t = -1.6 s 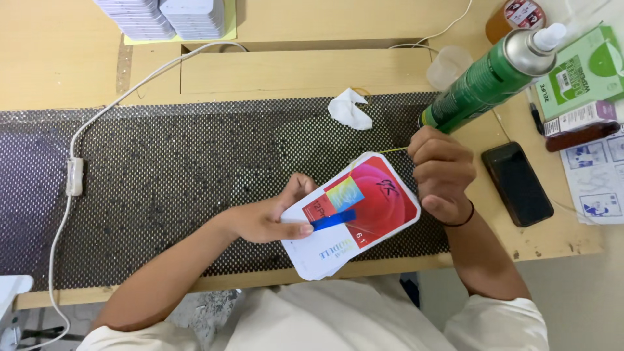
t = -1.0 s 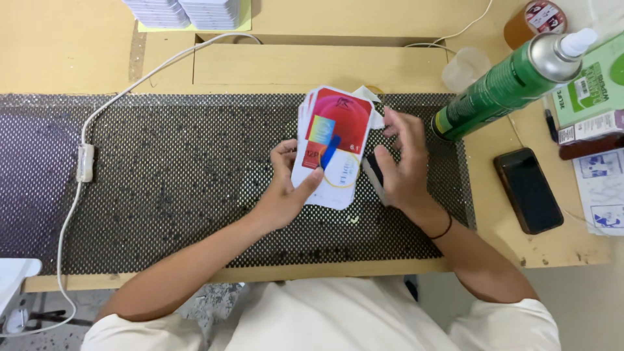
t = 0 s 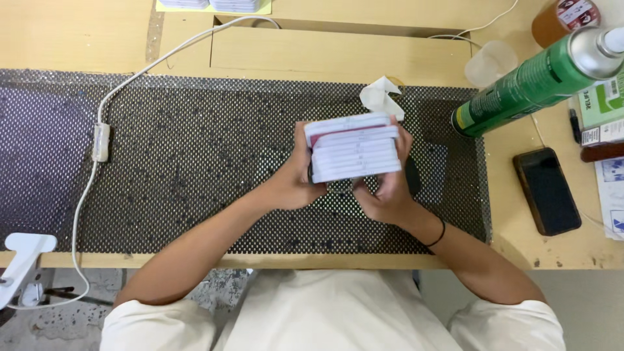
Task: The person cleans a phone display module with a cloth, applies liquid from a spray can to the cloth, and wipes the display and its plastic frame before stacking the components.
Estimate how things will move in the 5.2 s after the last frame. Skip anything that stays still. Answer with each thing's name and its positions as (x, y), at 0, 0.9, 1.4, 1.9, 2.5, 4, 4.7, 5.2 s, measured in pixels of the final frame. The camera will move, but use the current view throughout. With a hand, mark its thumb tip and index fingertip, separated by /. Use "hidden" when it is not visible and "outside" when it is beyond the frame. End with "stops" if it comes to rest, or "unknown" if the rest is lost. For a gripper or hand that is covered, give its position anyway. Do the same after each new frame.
stack of red-and-white display module tins: (353, 148) (336, 123) (229, 108) (232, 111) (251, 107) stops
yellow rubber band: hidden hidden (241, 126) (256, 123) hidden hidden hidden hidden
foam-lined tin lid: hidden hidden hidden hidden hidden (300, 149) (292, 139) (300, 145)
white tin base tray: hidden hidden hidden hidden hidden (337, 158) (347, 158) (365, 148)
black phone display module: hidden hidden hidden hidden hidden (335, 158) (344, 158) (363, 148)
left hand: (325, 184)/(330, 121) (335, 155)/(297, 103) (238, 90)/(227, 125) (225, 69)/(198, 76) (281, 90)/(222, 55) (281, 181)/(269, 153) (331, 169)/(310, 154) (267, 180)/(272, 152)
right hand: (359, 172)/(388, 112) (345, 164)/(329, 145) (250, 126)/(262, 128) (273, 121)/(272, 124) (330, 142)/(321, 132) (359, 160)/(373, 166) (369, 159)/(377, 165) (391, 144)/(399, 151)

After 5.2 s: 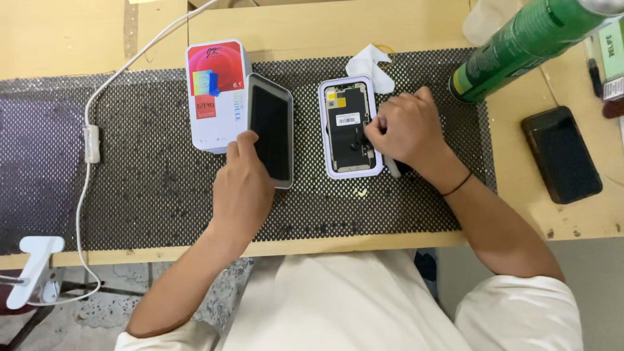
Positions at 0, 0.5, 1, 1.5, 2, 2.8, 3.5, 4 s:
foam-lined tin lid: (270, 131) (297, 82) (290, 80) stops
white tin base tray: (350, 128) (355, 104) (353, 106) (350, 107) (350, 108) (322, 82) stops
black phone display module: (349, 128) (357, 104) (353, 106) (351, 107) (352, 103) (310, 121) (314, 135) (310, 140)
left hand: (248, 170)/(250, 140) (279, 118)/(279, 92) (350, 124)/(326, 107) (357, 124)/(332, 117) (341, 121)/(328, 92) (309, 159)/(275, 106) (312, 169)/(285, 129) (325, 177)/(281, 132)
right hand: (378, 120)/(387, 128) (385, 100)/(393, 104) (381, 103)/(388, 110) (376, 108)/(385, 116) (376, 109)/(383, 114) (348, 152)/(335, 138) (347, 156)/(341, 138) (342, 162)/(334, 143)

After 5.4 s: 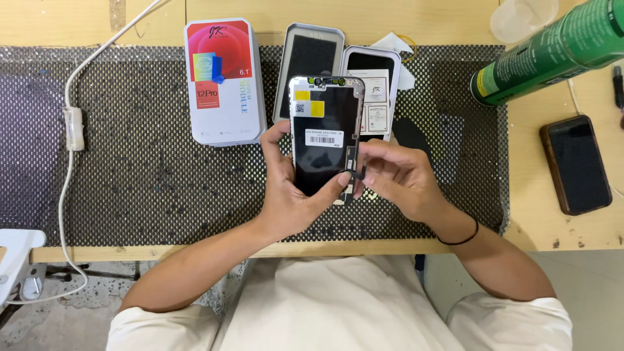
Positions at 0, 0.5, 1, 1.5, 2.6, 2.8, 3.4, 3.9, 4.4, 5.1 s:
black phone display module: (326, 139) (339, 143) (338, 144) (324, 135) (326, 137) (330, 138) (320, 130) stops
left hand: (347, 178)/(298, 121) (343, 185)/(308, 129) (341, 181)/(305, 131) (332, 174)/(292, 126) (338, 182)/(296, 126) (338, 182)/(298, 128) (339, 179)/(291, 124) (343, 176)/(292, 123) (342, 171)/(289, 116) (334, 173)/(282, 119)
right hand: (364, 179)/(352, 146) (360, 176)/(359, 150) (355, 174)/(357, 153) (362, 172)/(353, 138) (353, 181)/(349, 154) (353, 180)/(352, 155) (354, 187)/(356, 134) (362, 164)/(357, 143) (365, 164)/(363, 142) (366, 175)/(356, 149)

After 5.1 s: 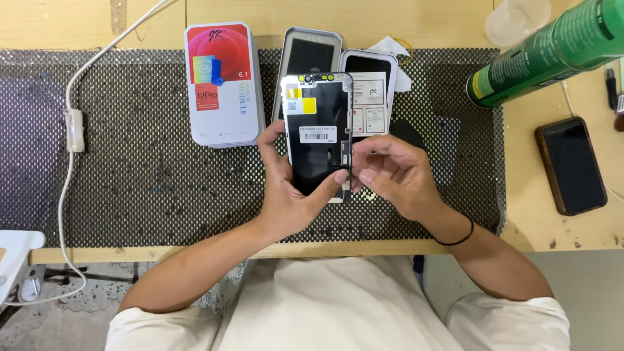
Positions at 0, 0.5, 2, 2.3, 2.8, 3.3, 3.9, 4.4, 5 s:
left hand: (332, 174)/(280, 121) (339, 183)/(299, 128) (332, 176)/(298, 127) (336, 177)/(299, 126) (331, 177)/(289, 124) (328, 177)/(283, 128) (329, 177)/(283, 126) (334, 177)/(279, 126) (341, 178)/(287, 126)
right hand: (363, 176)/(353, 150) (355, 177)/(360, 145) (349, 173)/(349, 146) (357, 173)/(350, 146) (352, 178)/(353, 139) (344, 171)/(344, 160) (353, 165)/(349, 164) (353, 178)/(355, 176) (354, 171)/(359, 171)

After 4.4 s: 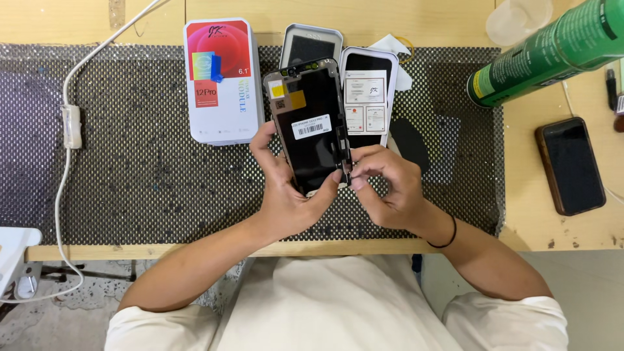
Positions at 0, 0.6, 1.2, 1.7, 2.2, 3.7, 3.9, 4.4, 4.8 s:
right hand: (355, 176)/(356, 175) (356, 170)/(360, 169) (356, 171)/(355, 169) (357, 179)/(358, 180) (350, 174)/(356, 160) (355, 177)/(351, 179) (353, 175)/(351, 176) (350, 172)/(353, 169) (351, 170)/(355, 165)

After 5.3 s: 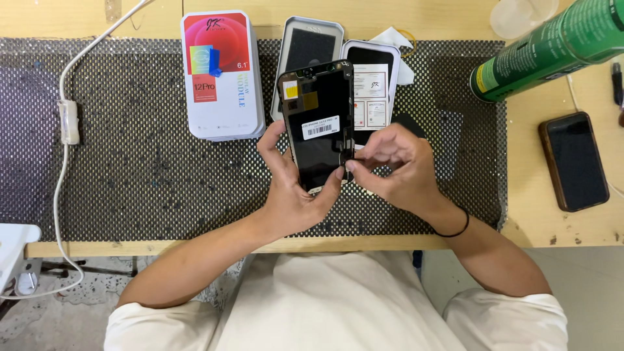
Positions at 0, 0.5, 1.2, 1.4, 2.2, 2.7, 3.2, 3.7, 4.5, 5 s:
left hand: (336, 173)/(286, 122) (336, 171)/(286, 115) (341, 169)/(286, 116) (338, 168)/(284, 114) (341, 173)/(293, 113) (339, 175)/(301, 117) (332, 174)/(301, 118) (338, 168)/(288, 114) (337, 165)/(280, 116) (333, 160)/(279, 111)
right hand: (352, 167)/(361, 150) (353, 171)/(351, 141) (357, 166)/(350, 155) (356, 161)/(349, 159) (353, 174)/(351, 166) (347, 171)/(345, 166) (347, 169)/(345, 165) (360, 171)/(349, 166) (354, 166)/(346, 163) (356, 163)/(346, 161)

